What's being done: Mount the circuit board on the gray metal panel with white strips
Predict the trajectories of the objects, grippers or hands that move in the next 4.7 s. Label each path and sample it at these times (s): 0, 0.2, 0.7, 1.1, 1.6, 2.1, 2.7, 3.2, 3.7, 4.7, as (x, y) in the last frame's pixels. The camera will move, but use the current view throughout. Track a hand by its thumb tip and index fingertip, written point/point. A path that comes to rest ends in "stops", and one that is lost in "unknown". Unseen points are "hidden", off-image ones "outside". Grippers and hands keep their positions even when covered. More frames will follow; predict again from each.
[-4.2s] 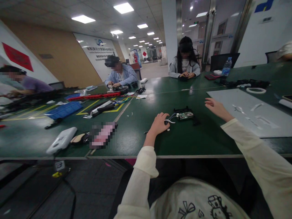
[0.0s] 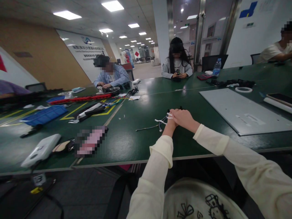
gray metal panel: (244, 111) (244, 111) (244, 111) (246, 110) (246, 110) (246, 110) (243, 110) (228, 109) (203, 115) (182, 121)
circuit board in black frame with cables: hidden hidden (183, 116) (183, 115) (183, 115) (183, 115) (183, 115) (180, 108) (182, 104) (182, 113)
white strip: (170, 114) (170, 114) (175, 116) (174, 116) (174, 116) (174, 115) (174, 115) (170, 110) (172, 106) (172, 113)
left hand: (181, 116)/(181, 113) (182, 117)/(182, 113) (187, 115)/(180, 113) (187, 118)/(180, 113) (186, 119)/(180, 113) (185, 119)/(180, 113) (185, 119)/(180, 113) (183, 113)/(178, 106) (185, 108)/(179, 101) (185, 117)/(180, 110)
right hand: (172, 115)/(171, 112) (173, 115)/(172, 111) (201, 98)/(204, 95) (219, 103)/(222, 103) (213, 104)/(216, 104) (209, 105)/(208, 102) (206, 106)/(206, 103) (198, 111)/(197, 107) (185, 130)/(178, 123) (206, 110)/(207, 107)

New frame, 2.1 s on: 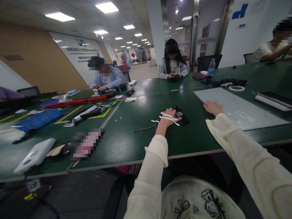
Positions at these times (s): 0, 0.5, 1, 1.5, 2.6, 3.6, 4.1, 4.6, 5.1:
gray metal panel: (237, 108) (235, 108) (220, 108) (196, 114) (178, 121) stops
circuit board in black frame with cables: (179, 115) (178, 115) (176, 109) (177, 104) (178, 113) (177, 115) stops
white strip: (170, 119) (169, 119) (166, 115) (166, 112) (167, 118) stops
white strip: (169, 116) (169, 115) (165, 111) (165, 108) (166, 114) stops
left hand: (181, 119)/(176, 113) (181, 119)/(176, 113) (178, 113)/(173, 107) (180, 108)/(174, 102) (180, 117)/(175, 110) (180, 119)/(176, 113) stops
right hand: (204, 104)/(203, 101) (201, 106)/(201, 102) (193, 110)/(192, 107) (180, 129)/(174, 123) (201, 109)/(202, 106) (195, 111)/(193, 106) unknown

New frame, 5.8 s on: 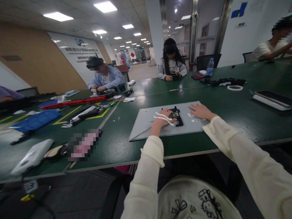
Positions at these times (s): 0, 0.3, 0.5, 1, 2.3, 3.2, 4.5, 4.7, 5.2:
white strip: (164, 119) (163, 119) (163, 119) (163, 119) (164, 117) (177, 110) (178, 111) (177, 111) (175, 111)
left hand: (176, 120)/(173, 113) (176, 119)/(172, 113) (175, 119)/(172, 113) (174, 120)/(172, 114) (171, 110)/(170, 110) (165, 109)/(165, 105) (172, 111)/(173, 110) stops
right hand: (190, 112)/(189, 106) (189, 112)/(188, 106) (189, 113)/(188, 106) (189, 113)/(188, 107) (174, 119)/(174, 123) (178, 112)/(179, 113) (181, 113)/(182, 116) (181, 113)/(182, 117) (179, 113)/(181, 114)

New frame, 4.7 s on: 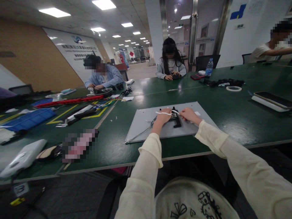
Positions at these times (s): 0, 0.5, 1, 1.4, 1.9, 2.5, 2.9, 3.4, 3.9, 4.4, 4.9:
white strip: (164, 113) (163, 113) (163, 113) (163, 114) (163, 115) (163, 114) (164, 113) (172, 111) (177, 118) stops
left hand: (171, 111)/(171, 111) (170, 112)/(171, 110) (170, 113)/(171, 110) (172, 111)/(172, 111) (172, 113)/(174, 112) (171, 111)/(172, 110) (170, 109)/(170, 107) (166, 101)/(175, 114) (174, 118)/(172, 124) (173, 120)/(173, 124) (174, 120)/(173, 124)
right hand: (180, 114)/(181, 118) (178, 114)/(180, 115) (179, 115)/(181, 113) (179, 115)/(181, 115) (179, 115)/(181, 115) (177, 111)/(179, 115) (171, 115)/(173, 119) (178, 110)/(181, 115) (179, 116)/(185, 120) stops

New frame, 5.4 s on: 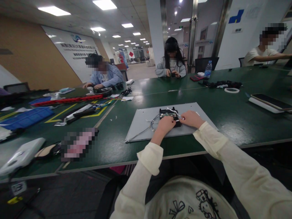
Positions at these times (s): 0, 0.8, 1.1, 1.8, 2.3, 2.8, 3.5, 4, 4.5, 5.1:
white strip: hidden hidden hidden hidden (153, 121) (153, 121) (152, 121) (153, 120) (151, 117) (154, 112)
left hand: (175, 121)/(173, 123) (170, 122)/(169, 122) (169, 122)/(168, 122) (159, 115)/(158, 118) (150, 117)/(146, 118) (145, 118)/(147, 116) (148, 121)/(151, 120) (149, 116)/(151, 116) (149, 115)/(151, 114) (147, 112)/(150, 110)
right hand: (180, 119)/(184, 120) (185, 118)/(188, 118) (186, 116)/(188, 117) (184, 116)/(187, 118) (184, 116)/(186, 119) (184, 115)/(186, 118) (183, 114)/(185, 118) (180, 111)/(181, 114) (160, 117)/(153, 116) (158, 107)/(152, 112)

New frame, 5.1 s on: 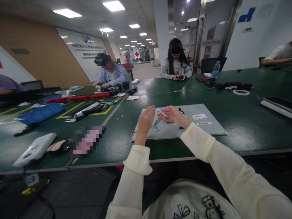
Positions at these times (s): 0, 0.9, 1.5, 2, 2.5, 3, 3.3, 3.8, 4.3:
white strip: (161, 111) (158, 113) (158, 115) (158, 115) (158, 120) (159, 122) (158, 119) stops
left hand: (154, 112)/(157, 109) (156, 110)/(158, 112) (158, 113)/(158, 114) (157, 113)/(156, 114) (156, 115)/(156, 118) (156, 116)/(156, 119) (156, 116)/(155, 119) (155, 114)/(155, 117) (157, 123)/(158, 119)
right hand: (165, 107)/(159, 112) (159, 115)/(158, 116) (159, 118)/(157, 120) (159, 118)/(160, 116) (161, 121)/(159, 119) (159, 125)/(156, 122) (160, 121)/(157, 121) (161, 120)/(158, 121) (164, 115)/(162, 114)

